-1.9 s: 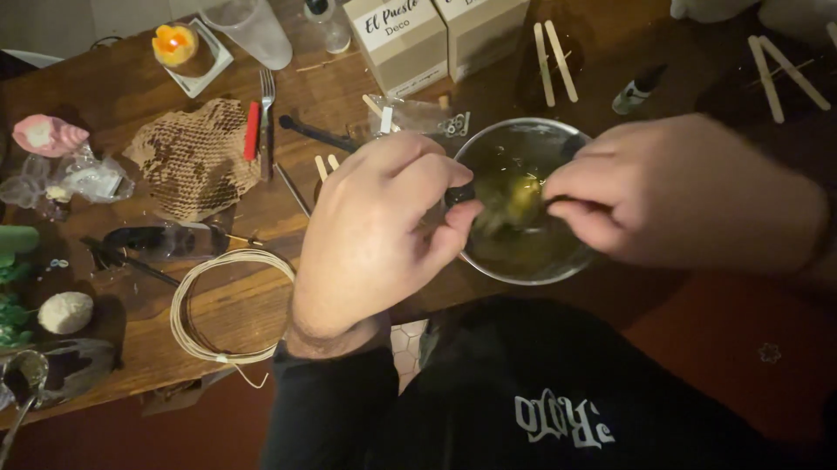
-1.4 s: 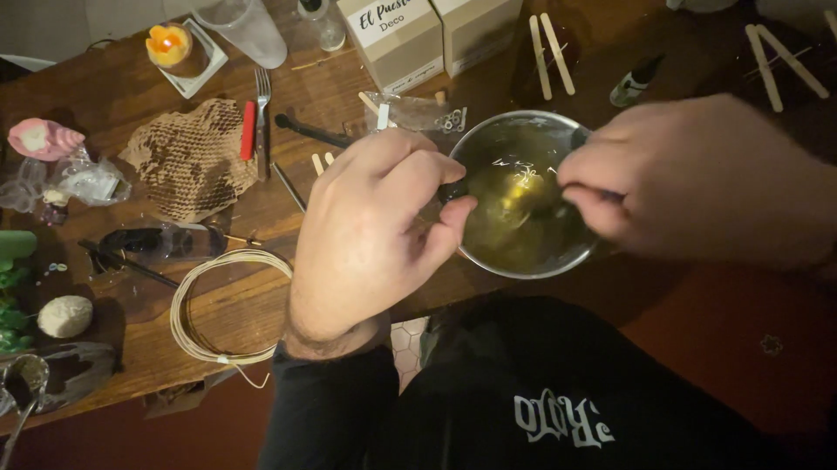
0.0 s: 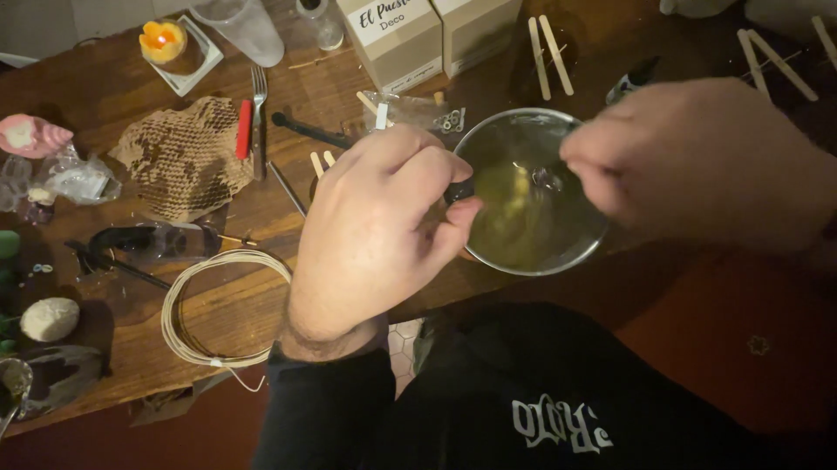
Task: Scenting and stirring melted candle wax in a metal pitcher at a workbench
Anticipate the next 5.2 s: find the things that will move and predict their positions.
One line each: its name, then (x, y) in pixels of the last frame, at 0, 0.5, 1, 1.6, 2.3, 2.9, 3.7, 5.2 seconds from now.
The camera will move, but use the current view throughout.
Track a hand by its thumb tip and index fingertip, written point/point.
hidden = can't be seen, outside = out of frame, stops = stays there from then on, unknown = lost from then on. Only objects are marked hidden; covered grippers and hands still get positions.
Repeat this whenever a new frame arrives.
black digital probe thermometer: (460, 191) (460, 192) (459, 193) (456, 196) (455, 199) (449, 202) (439, 207) (439, 197)
metal spoon with dark handle: (552, 176) (549, 172) (520, 175) (547, 210) (516, 180) (540, 205) (524, 201) (554, 166)
left hand: (467, 197)/(454, 177) (469, 197)/(455, 179) (468, 199)/(455, 180) (463, 202)/(449, 184) (459, 206)/(446, 188) (457, 209)/(446, 184) (447, 211)/(440, 185) (444, 203)/(438, 181)
right hand: (590, 166)/(623, 195) (574, 165)/(599, 184) (552, 181)/(555, 184) (576, 199)/(573, 210) (560, 186)/(562, 190) (591, 196)/(593, 205) (567, 197)/(543, 196) (585, 210)/(600, 189)

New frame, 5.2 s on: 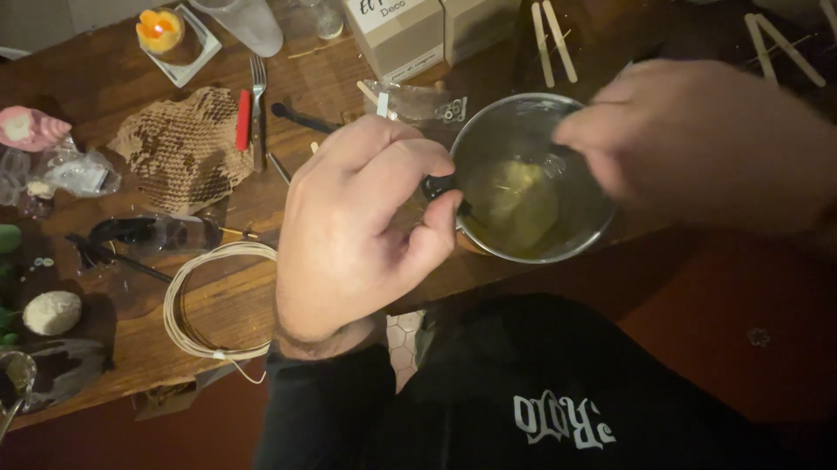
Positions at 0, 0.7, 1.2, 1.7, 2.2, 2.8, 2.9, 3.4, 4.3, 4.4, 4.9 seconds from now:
black digital probe thermometer: (441, 187) (440, 189) (442, 183) (443, 170) (432, 176) (461, 197) (460, 196) (485, 206) (489, 235) (485, 237) (475, 249)
metal spoon with dark handle: (556, 157) (556, 197) (567, 173) (566, 160) (540, 148) (543, 179) (569, 155) hidden hidden hidden hidden
left hand: (446, 193)/(440, 171) (446, 192)/(444, 170) (449, 189)/(443, 169) (445, 178)/(442, 159) (439, 184)/(433, 163) (448, 180)/(440, 158) (444, 186)/(435, 168) (465, 209)/(453, 199) (470, 237)/(465, 229) (467, 241)/(457, 229) (450, 251)/(443, 242)
right hand: (587, 201)/(603, 179) (589, 180)/(569, 195) (612, 167)/(614, 184) (585, 151)/(584, 161) (569, 161)/(560, 159) (578, 154)/(562, 165) (594, 142)/(580, 156) (563, 125)/(553, 150) (547, 149)/(532, 177) (555, 148)/(538, 177) (587, 138)/(569, 156)

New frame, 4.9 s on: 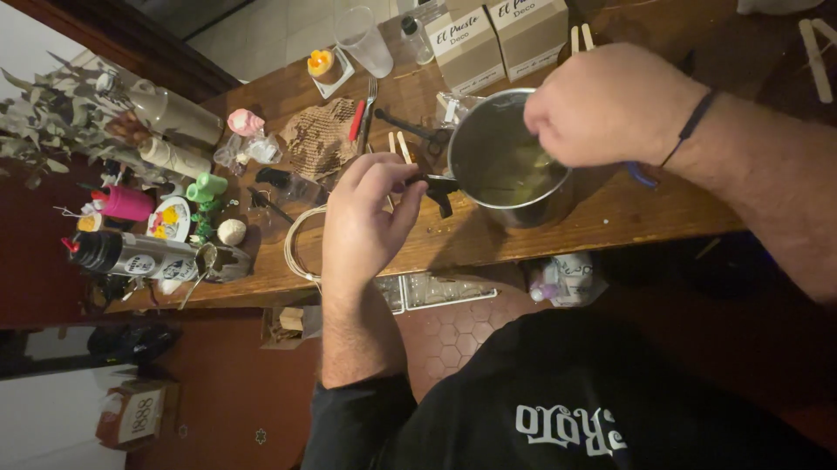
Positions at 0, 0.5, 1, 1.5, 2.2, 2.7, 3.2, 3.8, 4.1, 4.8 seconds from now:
black digital probe thermometer: (437, 181) (441, 176) (445, 177) (445, 180) (436, 175) (432, 170) (408, 183) (412, 188) (411, 189) hidden
metal spoon with dark handle: hidden hidden hidden hidden hidden hidden (531, 155) (556, 142) (525, 156) (570, 126)
left hand: (421, 181)/(413, 171) (415, 182)/(417, 167) (416, 182)/(419, 167) (414, 182)/(419, 168) (404, 178)/(413, 164) (414, 172)/(410, 159) (407, 184)/(401, 172) (414, 189)/(402, 180) (413, 193)/(400, 183) (413, 194)/(400, 189)
right hand: (550, 121)/(549, 139) (536, 119)/(538, 135) (527, 128)/(521, 141) (529, 127)/(522, 148) (530, 118)/(537, 132) (523, 130)/(523, 156) (538, 136)/(533, 144) (567, 110)/(556, 120) (540, 127)/(528, 137) (576, 59)/(568, 106)

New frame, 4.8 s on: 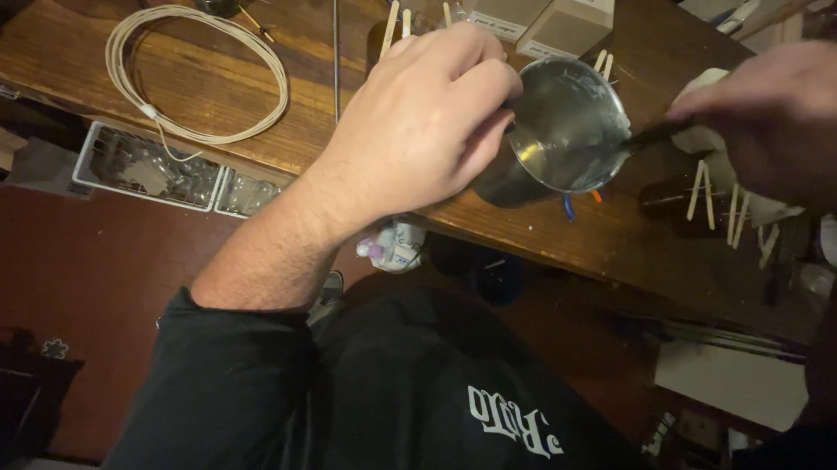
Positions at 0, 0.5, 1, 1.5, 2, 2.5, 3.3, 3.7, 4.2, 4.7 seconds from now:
metal spoon with dark handle: (633, 142) (638, 146) (643, 148) (648, 145) (664, 114) (621, 125) (634, 121) (636, 121) (645, 130) (612, 101)
left hand: (504, 110)/(498, 94) (502, 114)/(497, 94) (505, 114)/(504, 92) (506, 117)/(511, 94) (509, 115)/(511, 91) (504, 113)/(509, 90) (511, 114)/(511, 92) (511, 119)/(513, 99) (513, 124)/(514, 104) (507, 128)/(505, 112)
right hand: (693, 90)/(648, 125) (715, 99)/(676, 124) (740, 115)/(692, 124) (742, 106)/(721, 119) (767, 113)/(740, 111) (656, 155)/(661, 134) (709, 137)/(700, 127) (749, 126)/(720, 115) (735, 120)/(708, 113) (675, 173)/(654, 110)

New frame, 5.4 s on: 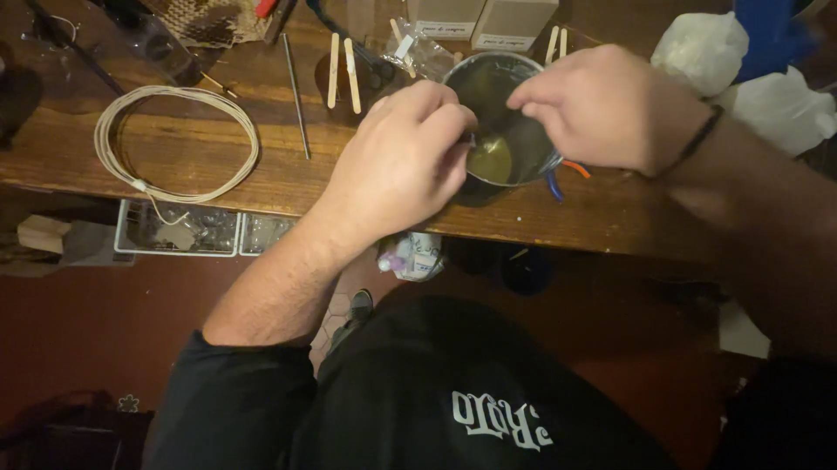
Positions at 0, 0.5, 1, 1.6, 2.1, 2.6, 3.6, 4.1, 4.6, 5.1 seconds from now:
black digital probe thermometer: (467, 138) (452, 82) (452, 77) (456, 69) (467, 61) (470, 55) (460, 141) stops
metal spoon with dark handle: (506, 116) (514, 141) (510, 146) (515, 140) (509, 127) (510, 126) (516, 148) (530, 149) (525, 157) (499, 119)
left hand: (459, 145)/(462, 124) (451, 95)/(458, 72) (448, 90)/(459, 64) (455, 83)/(468, 63) (463, 76)/(475, 53) (469, 70)/(478, 49) (455, 137)/(461, 114) stops
right hand: (539, 106)/(515, 104) (543, 118)/(527, 126) (544, 125)/(536, 138) (536, 123)/(537, 134) (535, 112)/(532, 126) (538, 110)/(533, 116) (544, 119)/(536, 137) (542, 111)/(541, 124) (540, 106)/(545, 122) (528, 113)/(512, 115)

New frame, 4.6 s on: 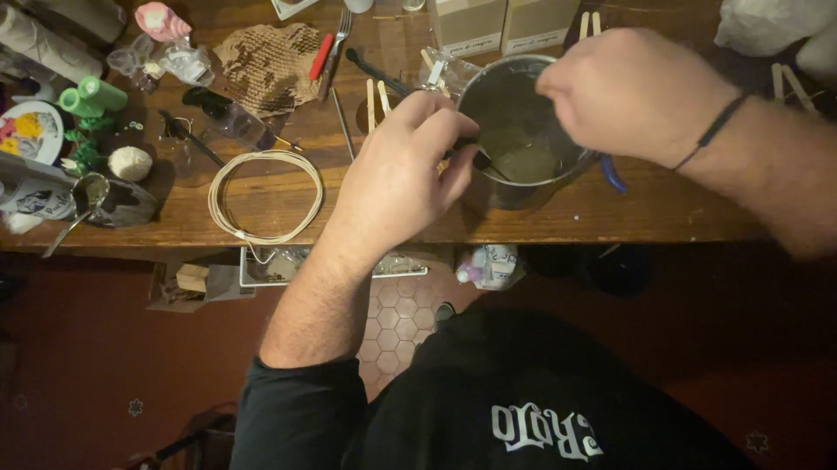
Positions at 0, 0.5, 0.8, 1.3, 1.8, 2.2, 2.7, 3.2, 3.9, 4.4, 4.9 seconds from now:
black digital probe thermometer: (475, 155) (474, 154) (478, 152) (480, 148) (500, 156) (497, 149) (466, 129) (469, 140) (467, 134) (464, 127) (468, 128)
metal spoon with dark handle: (560, 154) (525, 122) (547, 119) (541, 118) (536, 117) (532, 116) hidden hidden (518, 127) (521, 136) (542, 127)
left hand: (469, 151)/(467, 128) (470, 154)/(466, 131) (467, 162)/(464, 140) (466, 152)/(473, 131) (485, 155)/(490, 135) (488, 141)/(492, 122) (469, 129)/(472, 109) (463, 137)/(463, 121) (460, 135)/(461, 114) (458, 124)/(459, 108) (462, 123)/(464, 107)
right hand: (565, 100)/(576, 115) (553, 110)/(540, 115) (568, 105)/(568, 114) (542, 89)/(543, 110) (549, 107)/(552, 119) (554, 98)/(550, 114) (536, 108)/(532, 125) (544, 112)/(539, 126) (539, 106)/(525, 120) (541, 105)/(536, 121) (551, 98)/(549, 116)

